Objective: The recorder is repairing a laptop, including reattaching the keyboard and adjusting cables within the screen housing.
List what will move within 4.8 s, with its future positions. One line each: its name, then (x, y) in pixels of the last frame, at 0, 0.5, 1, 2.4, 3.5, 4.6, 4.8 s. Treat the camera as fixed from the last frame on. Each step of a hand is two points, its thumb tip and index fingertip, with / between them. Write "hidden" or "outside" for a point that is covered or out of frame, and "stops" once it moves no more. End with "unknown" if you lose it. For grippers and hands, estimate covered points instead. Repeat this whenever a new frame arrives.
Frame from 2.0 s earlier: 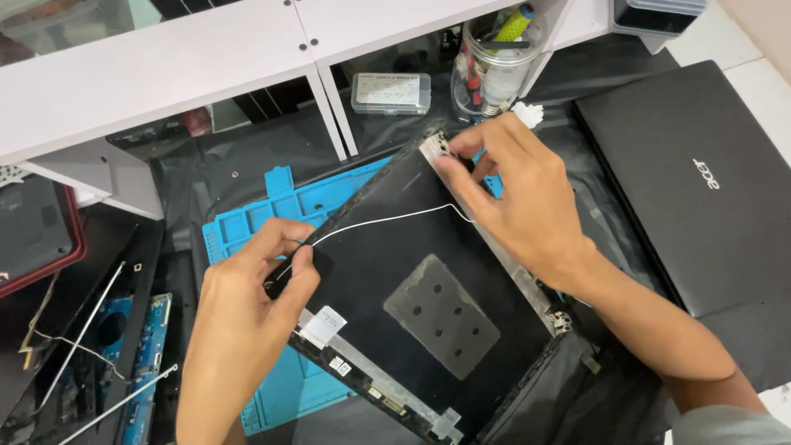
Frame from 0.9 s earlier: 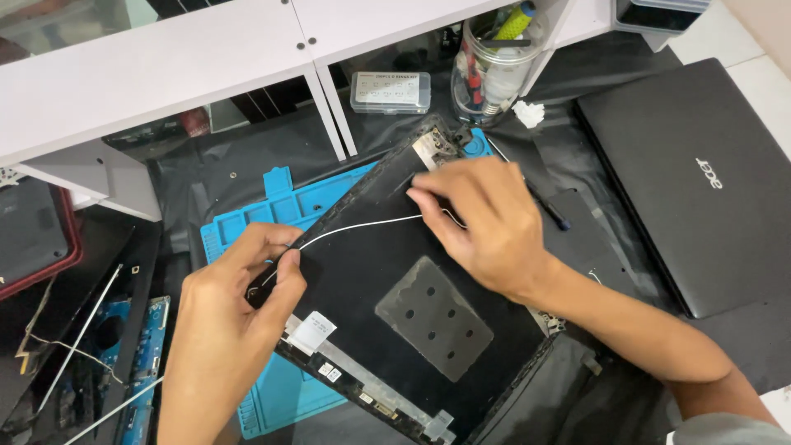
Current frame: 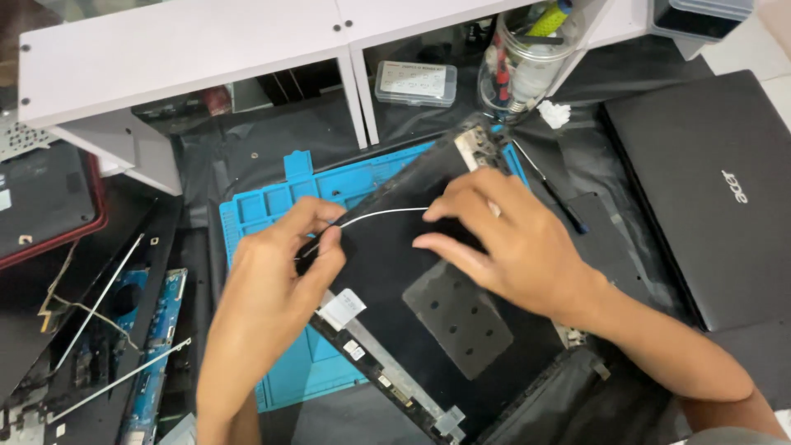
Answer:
black laptop screen housing: (447, 294) (454, 303) (460, 311) (480, 329) (464, 321) (456, 302) (457, 302)
thin white antenna cable: (420, 209) (417, 222) (413, 224) (439, 226) (429, 224) (429, 203) (429, 202)
left hand: (336, 237)/(333, 214) (363, 242)/(360, 225) (376, 241)/(371, 228) (402, 250)/(409, 223) (390, 240)/(386, 233) (366, 233)/(359, 227) (366, 233)/(360, 225)
right hand: (420, 254)/(435, 228) (431, 234)/(439, 216) (428, 238)/(438, 219) (414, 238)/(427, 227) (445, 224)/(450, 213) (457, 261)/(445, 183) (458, 263)/(444, 179)

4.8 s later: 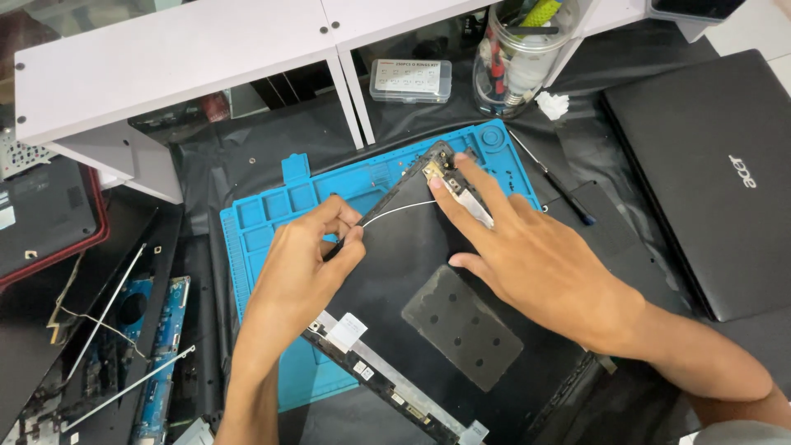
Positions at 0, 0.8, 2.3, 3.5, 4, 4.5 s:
black laptop screen housing: (454, 303) (449, 302) (461, 318) (461, 324) stops
thin white antenna cable: (423, 203) (413, 213) (423, 221) (432, 216) (434, 213) (407, 218)
left hand: (360, 236)/(354, 229) (358, 234)/(352, 226) (392, 245)/(383, 230) (402, 234)/(407, 220) (398, 237)/(394, 226) (404, 235)/(399, 221)
right hand: (453, 264)/(435, 179) (461, 272)/(421, 205) (423, 231)/(435, 215) (430, 232)/(433, 214) (424, 227)/(428, 210) (432, 237)/(416, 219)

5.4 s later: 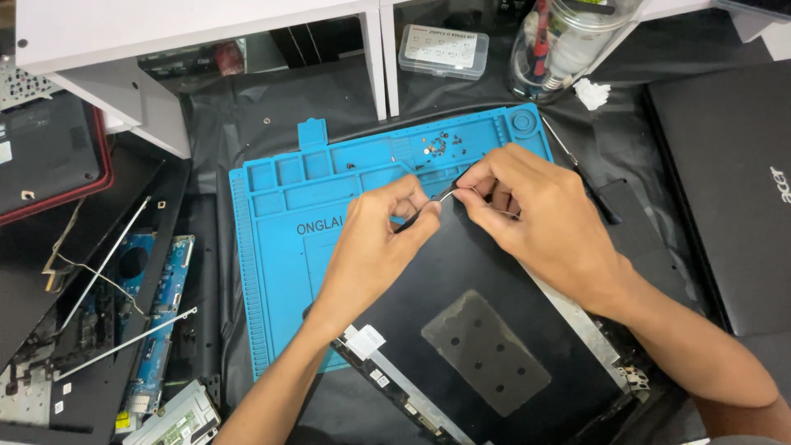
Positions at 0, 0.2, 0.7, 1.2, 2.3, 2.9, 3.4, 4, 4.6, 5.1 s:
black laptop screen housing: (486, 319) (487, 321) (500, 308) (525, 250) (526, 244) (527, 246) (545, 248) stops
thin white antenna cable: (451, 193) (452, 191) (480, 183) (398, 167) (376, 199) (377, 202) (415, 213) (520, 173) (516, 176) (517, 182)
left hand: (436, 209)/(425, 221) (439, 207)/(436, 202) (419, 198)/(429, 195) (372, 216)/(379, 185) (367, 207)/(371, 222) (368, 217)/(379, 199) (372, 226)/(382, 210) (372, 229)/(383, 213) (387, 234)/(397, 221) (387, 233)/(398, 217)
right hand: (464, 201)/(471, 187) (460, 200)/(469, 185) (468, 200)/(465, 164) (410, 177)/(401, 158) (390, 214)/(386, 196) (396, 217)/(393, 203) (408, 241)/(401, 178) (431, 252)/(395, 234) (422, 234)/(411, 221) (409, 244)/(403, 230)

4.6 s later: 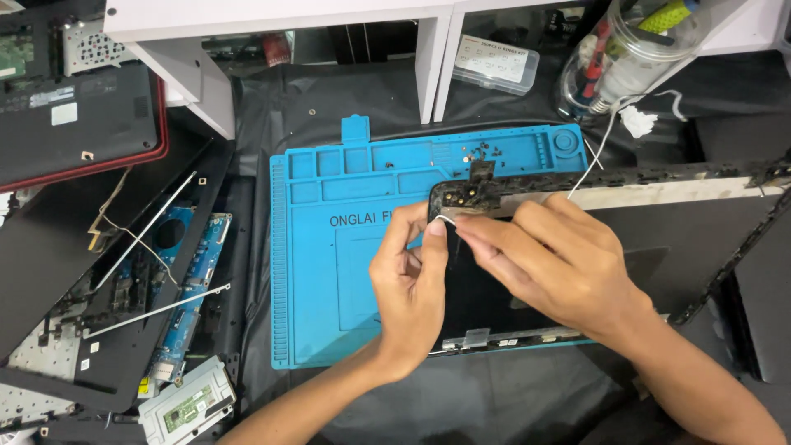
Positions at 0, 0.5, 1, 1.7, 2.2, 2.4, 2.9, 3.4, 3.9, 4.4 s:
black laptop screen housing: (603, 260) (602, 259) (600, 265) (603, 275) (589, 287) (574, 284) (593, 265) (606, 268) (604, 265) (605, 260)
thin white antenna cable: (581, 182) (582, 187) (587, 188) (477, 207) (464, 200) (481, 185) (486, 192) (500, 196) (480, 175) (502, 205)
left hand: (439, 226)/(450, 215) (439, 225)/(451, 211) (440, 227)/(451, 229) (445, 235)/(444, 254) (444, 226)/(443, 248) (429, 225)/(430, 243) (437, 241)/(442, 258) (447, 245)/(455, 259) (448, 248)/(455, 260) (451, 251)/(460, 261)
right hand: (477, 229)/(473, 213) (463, 237)/(465, 220) (470, 225)/(470, 211) (494, 203)/(507, 193) (487, 201)/(481, 186) (483, 219)/(483, 207) (466, 248)/(473, 223) (469, 260)/(479, 250) (483, 253)/(487, 249) (472, 255)/(469, 235)

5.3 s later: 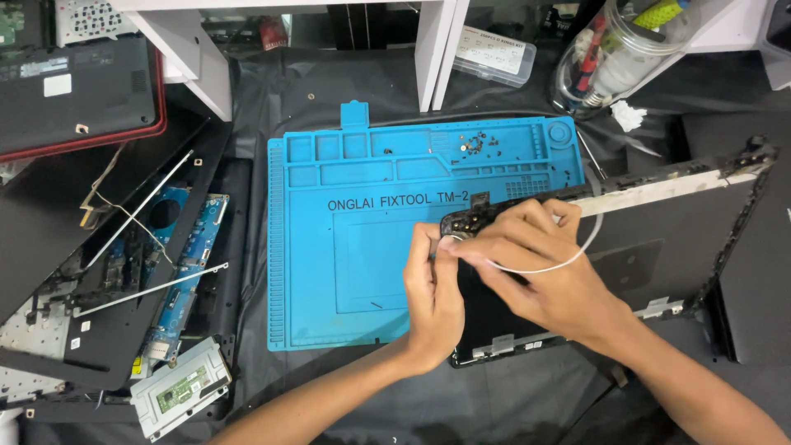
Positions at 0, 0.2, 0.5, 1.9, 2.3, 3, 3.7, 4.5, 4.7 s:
thin white antenna cable: (544, 269) (562, 268) (556, 260) (543, 319) (549, 256) (465, 235) (531, 231) (520, 227) (520, 228)
left hand: (448, 242)/(451, 252) (450, 241)/(461, 249) (450, 240)/(463, 247) (453, 246)/(455, 256) (456, 241)/(454, 253) (453, 237)/(447, 251) (460, 234)/(445, 249) (457, 246)/(448, 246) (461, 231)/(449, 245)
right hand: (479, 268)/(452, 251) (482, 253)/(468, 234) (470, 258)/(475, 229) (489, 273)/(477, 252) (500, 374)/(487, 348) (502, 247)/(487, 230) (500, 230)/(505, 216) (489, 220)/(498, 211) (488, 222)/(497, 212)

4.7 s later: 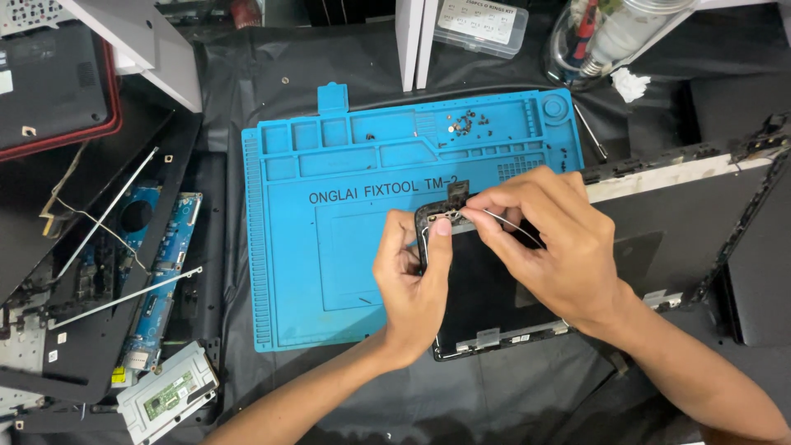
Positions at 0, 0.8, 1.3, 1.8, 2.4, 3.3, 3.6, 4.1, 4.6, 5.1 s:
black laptop screen housing: (593, 245) (584, 246) (583, 248) (586, 245) (584, 245) (580, 242) (578, 249) (579, 248) (596, 258) (595, 272)
thin white antenna cable: (507, 221) (504, 224) (501, 228) (503, 232) (499, 231) (515, 213) (514, 217) (518, 197) (535, 194) (512, 217)
left hand: (446, 226)/(433, 241) (431, 223)/(432, 236) (429, 220)/(419, 250) (436, 240)/(430, 244) (449, 235)/(430, 244) (451, 236)/(432, 243) (451, 238)/(437, 235) (454, 238)/(442, 235) (468, 248)/(455, 249) (465, 244)/(452, 243)
right hand: (473, 216)/(481, 206) (475, 236)/(482, 220) (476, 243)/(480, 225) (473, 243)/(482, 224) (470, 240)/(478, 223) (484, 223)/(494, 204) (482, 217)/(496, 204) (500, 208)/(498, 187) (514, 190)/(521, 172) (512, 237)/(513, 188)

